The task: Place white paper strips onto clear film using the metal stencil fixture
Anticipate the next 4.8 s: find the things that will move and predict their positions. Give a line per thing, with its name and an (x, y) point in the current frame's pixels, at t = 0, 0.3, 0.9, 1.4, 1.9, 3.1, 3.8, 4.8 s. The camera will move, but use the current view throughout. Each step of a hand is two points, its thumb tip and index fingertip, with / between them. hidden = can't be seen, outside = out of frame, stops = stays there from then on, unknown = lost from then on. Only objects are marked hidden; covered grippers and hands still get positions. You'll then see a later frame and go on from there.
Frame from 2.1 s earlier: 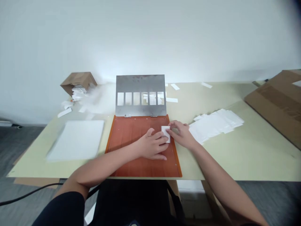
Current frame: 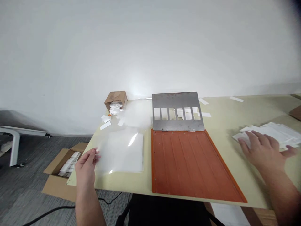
clear film backing sheet: (118, 149) (114, 144) (161, 143) (171, 147) (178, 149) (181, 143) stops
left hand: (95, 150)/(95, 151) (100, 150)/(99, 152) (176, 170)/(175, 159) (182, 166)/(184, 165) (190, 161)/(199, 162) (199, 164)/(201, 163) (196, 163)/(200, 163) (200, 160)/(203, 162)
right hand: (242, 138)/(245, 132) (216, 147)/(218, 140) (171, 161)/(164, 154) (187, 168)/(184, 149) (203, 166)/(196, 155) (207, 160)/(199, 161) stops

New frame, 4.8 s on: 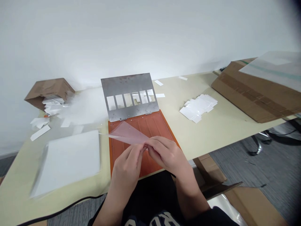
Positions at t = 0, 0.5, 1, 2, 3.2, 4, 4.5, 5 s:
clear film backing sheet: (128, 135) (129, 134) (130, 134) (129, 133) (136, 155) (135, 157) (136, 158) (136, 150)
left hand: (143, 149)/(147, 149) (143, 150)/(148, 149) (145, 151)/(150, 150) (144, 153)/(149, 152) (153, 190)/(159, 199) (138, 195)/(146, 197) (134, 195)/(142, 194) (138, 181)/(144, 184)
right hand: (152, 146)/(143, 147) (153, 145)/(145, 148) (154, 146)/(146, 148) (155, 144)/(151, 147) (163, 115)/(160, 116) (160, 122)/(158, 121) (161, 121)/(159, 120) (145, 176)/(141, 165)

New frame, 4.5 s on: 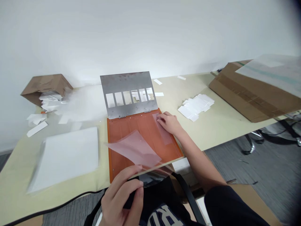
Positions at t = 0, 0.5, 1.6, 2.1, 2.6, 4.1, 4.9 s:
clear film backing sheet: (135, 153) (136, 145) (127, 153) (125, 154) (127, 151) (129, 152) (128, 158)
left hand: (132, 188)/(141, 187) (137, 175)/(143, 177) (138, 176)/(140, 172) (139, 176)/(145, 178) (140, 176)/(146, 179) (144, 173)/(150, 178) (146, 170)/(139, 149)
right hand: (160, 119)/(157, 118) (144, 170)/(141, 159) (146, 167)/(138, 164) (151, 160)/(142, 166) (151, 161)/(147, 163) (156, 159)/(151, 163) (153, 149)/(153, 155)

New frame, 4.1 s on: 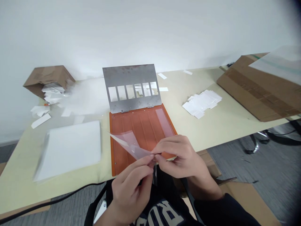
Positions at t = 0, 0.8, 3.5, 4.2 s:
clear film backing sheet: (132, 147) (130, 153) (89, 153) (96, 162)
frosted film strip: hidden (149, 153) (156, 127) (156, 127)
left hand: (147, 169)/(153, 174) (148, 166)/(142, 145) (76, 174)/(30, 171) (86, 177)/(64, 174)
right hand: (159, 155)/(154, 159) (156, 145)/(155, 151) (150, 153)/(144, 142) (149, 148)/(143, 142)

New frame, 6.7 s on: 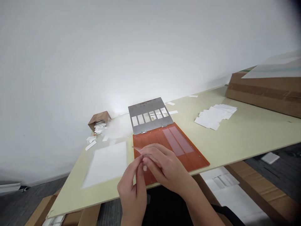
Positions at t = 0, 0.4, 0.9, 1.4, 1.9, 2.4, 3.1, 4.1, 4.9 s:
clear film backing sheet: (140, 153) (140, 150) (142, 148) (141, 145) (143, 146) (148, 154) (153, 165) hidden (156, 182)
frosted film strip: hidden hidden hidden hidden hidden (159, 150) (163, 146) (167, 145) (166, 144)
left hand: (139, 166)/(144, 159) (141, 164)/(145, 158) (141, 162)/(143, 153) (141, 161)/(145, 151) (142, 162)/(147, 153) (152, 167)/(136, 146) (157, 189)/(147, 166) unknown
right hand: (146, 158)/(142, 159) (148, 154)/(141, 156) (148, 154)/(143, 155) (150, 148)/(144, 151) (152, 148)/(144, 150) (151, 147)/(149, 151) (160, 134)/(161, 139) (159, 132)/(161, 129) (162, 136)/(160, 136)

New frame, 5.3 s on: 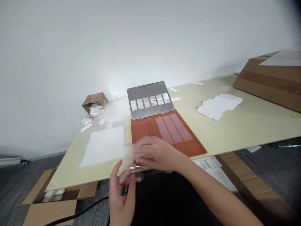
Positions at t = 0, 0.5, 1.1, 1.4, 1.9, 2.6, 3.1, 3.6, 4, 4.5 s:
clear film backing sheet: (141, 154) (142, 162) (144, 156) (147, 165) (148, 161) (150, 167) (150, 171) (148, 172) (147, 170) (145, 167)
frosted film strip: hidden hidden hidden hidden (153, 146) (142, 145) (152, 137) (155, 133) stops
left hand: (133, 175)/(120, 162) (135, 176)/(118, 159) (133, 186)/(117, 170) (134, 184)/(120, 168) (140, 179)/(124, 159) (142, 179)/(129, 161) (134, 188)/(122, 170) (129, 192)/(119, 171) (128, 189)/(117, 170) (126, 189)/(114, 169)
right hand: (138, 158)/(135, 155) (131, 168)/(128, 165) (132, 172)/(135, 177) (133, 168)/(136, 171) (138, 156)/(138, 162) (141, 144)/(142, 149) (150, 121)/(149, 126) (150, 121)/(153, 119) (153, 125)/(153, 125) (155, 125)/(154, 125)

